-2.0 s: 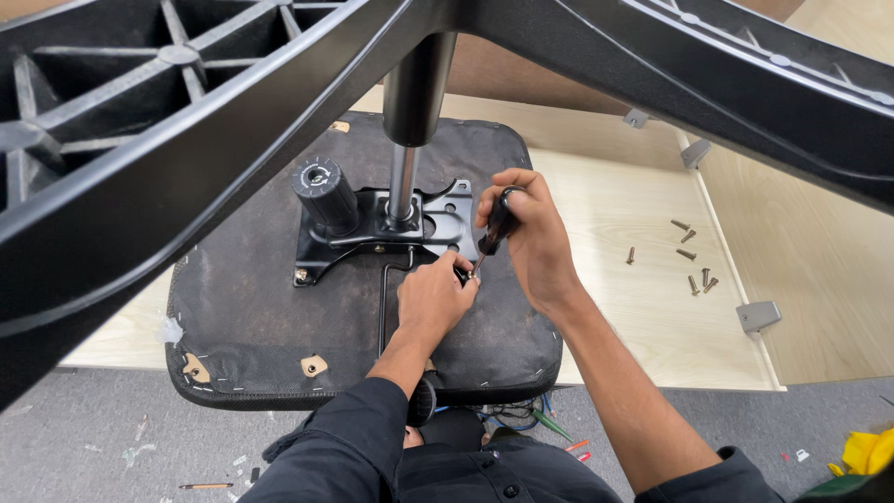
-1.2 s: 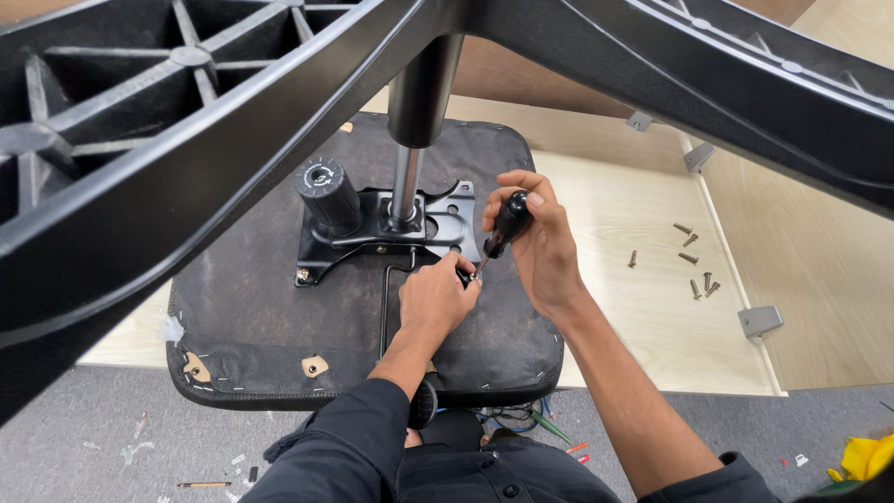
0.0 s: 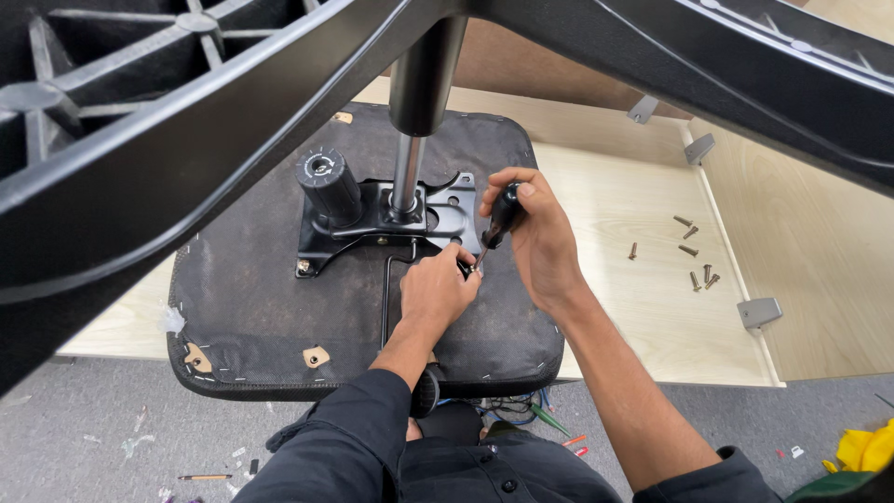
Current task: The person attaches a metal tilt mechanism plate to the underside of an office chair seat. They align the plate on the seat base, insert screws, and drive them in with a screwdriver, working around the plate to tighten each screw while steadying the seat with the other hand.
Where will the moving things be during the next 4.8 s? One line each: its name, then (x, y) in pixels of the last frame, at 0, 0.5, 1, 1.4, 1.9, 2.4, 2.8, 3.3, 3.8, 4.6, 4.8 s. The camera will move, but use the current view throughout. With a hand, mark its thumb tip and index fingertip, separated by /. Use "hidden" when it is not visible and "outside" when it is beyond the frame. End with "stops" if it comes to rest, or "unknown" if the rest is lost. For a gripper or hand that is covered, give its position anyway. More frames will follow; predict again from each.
right hand: (520, 190)/(499, 182) (524, 185)/(495, 179) (516, 184)/(508, 182) (508, 193)/(498, 190) (514, 192)/(490, 190) (513, 193)/(491, 187) (505, 190)/(494, 178) (509, 190)/(502, 180) (506, 190)/(499, 181) (506, 194)/(487, 187) (503, 197)/(496, 186)

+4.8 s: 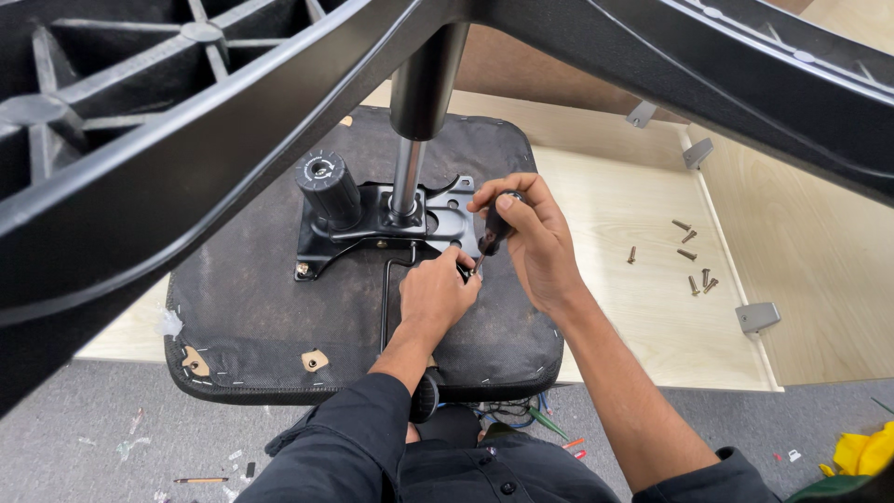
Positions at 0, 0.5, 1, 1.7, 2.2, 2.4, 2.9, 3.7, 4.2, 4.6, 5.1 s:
right hand: (504, 201)/(497, 190) (507, 200)/(494, 195) (505, 199)/(491, 192) (502, 198)/(493, 190) (507, 195)/(498, 190) (520, 190)/(495, 182) (500, 198)/(496, 191) (513, 192)/(492, 186) (517, 187)/(490, 180) (498, 195)/(494, 188) (505, 197)/(484, 190)

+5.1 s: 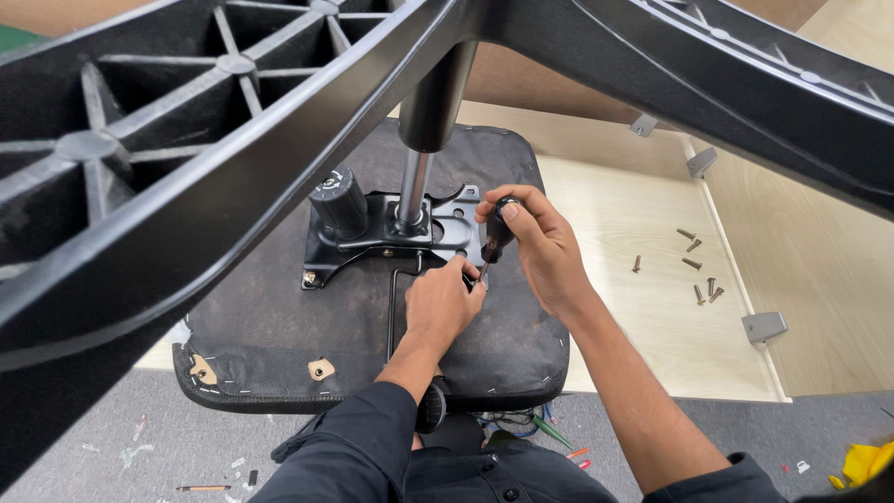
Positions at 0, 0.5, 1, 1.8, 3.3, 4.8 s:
black-handled screwdriver: (496, 240) (492, 247) (510, 251) (502, 254) (506, 259) (536, 274)
right hand: (506, 207)/(486, 200) (493, 243)/(506, 217) (508, 238)/(536, 228) (505, 249)/(532, 232) (517, 258)/(535, 244) (558, 290)/(561, 271)

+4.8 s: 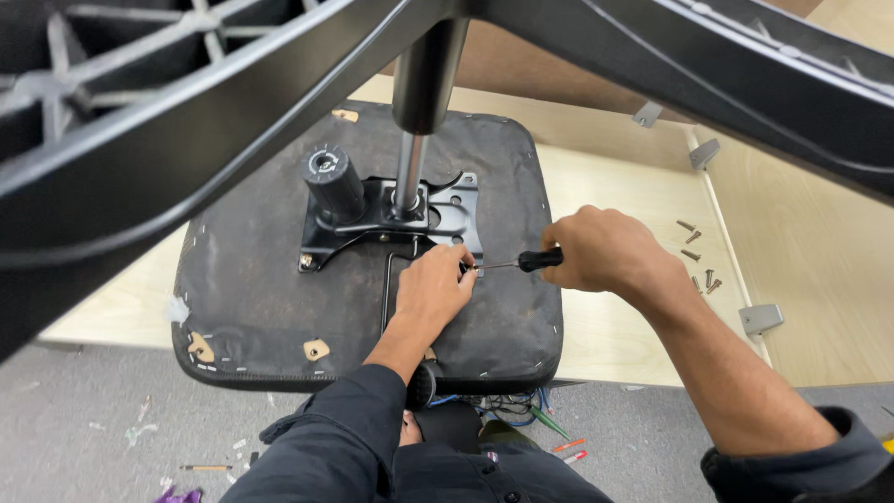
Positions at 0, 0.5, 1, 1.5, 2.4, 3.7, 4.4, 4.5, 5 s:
black-handled screwdriver: (532, 260) (536, 268) (502, 258) (443, 284) (329, 346) (426, 331) (437, 342) (440, 339) (440, 335)
black office chair seat with tilt mechanism and base: (367, 245) (367, 245) (367, 245) (367, 245) (343, 263) (373, 273) (378, 267) (376, 263) (367, 270)
left hand: (476, 274)/(469, 265) (459, 258)/(453, 253) (387, 271)/(380, 272) (379, 272)/(373, 280) (224, 311)/(168, 300) (302, 370)/(271, 387) (365, 390)/(339, 427) (372, 381)/(361, 413) (404, 341)/(405, 307)
right hand: (553, 277)/(557, 257) (557, 285)/(570, 281) (513, 281)/(523, 273) (456, 314)/(459, 307) (339, 372)/(360, 351) (429, 351)/(447, 340) (431, 363)/(455, 359) (435, 365)/(456, 359) (441, 371)/(462, 346)

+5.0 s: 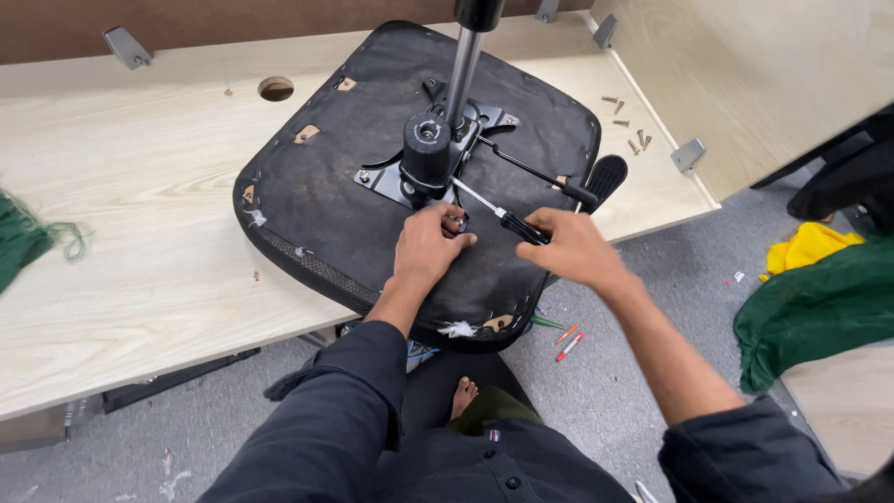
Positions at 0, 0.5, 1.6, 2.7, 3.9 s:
black-handled screwdriver: (508, 219) (535, 178) (501, 161) (500, 159) (492, 167)
metal screw: (460, 222) (479, 202) (490, 201) (509, 195) (506, 189)
left hand: (472, 242)/(459, 215) (468, 223)/(458, 216) (467, 222)/(462, 216) (472, 221)/(461, 216) (471, 215)/(460, 210)
right hand: (524, 246)/(528, 224) (549, 187)/(550, 156) (496, 169)/(501, 122) (496, 151)/(494, 116) (494, 168)/(489, 134)

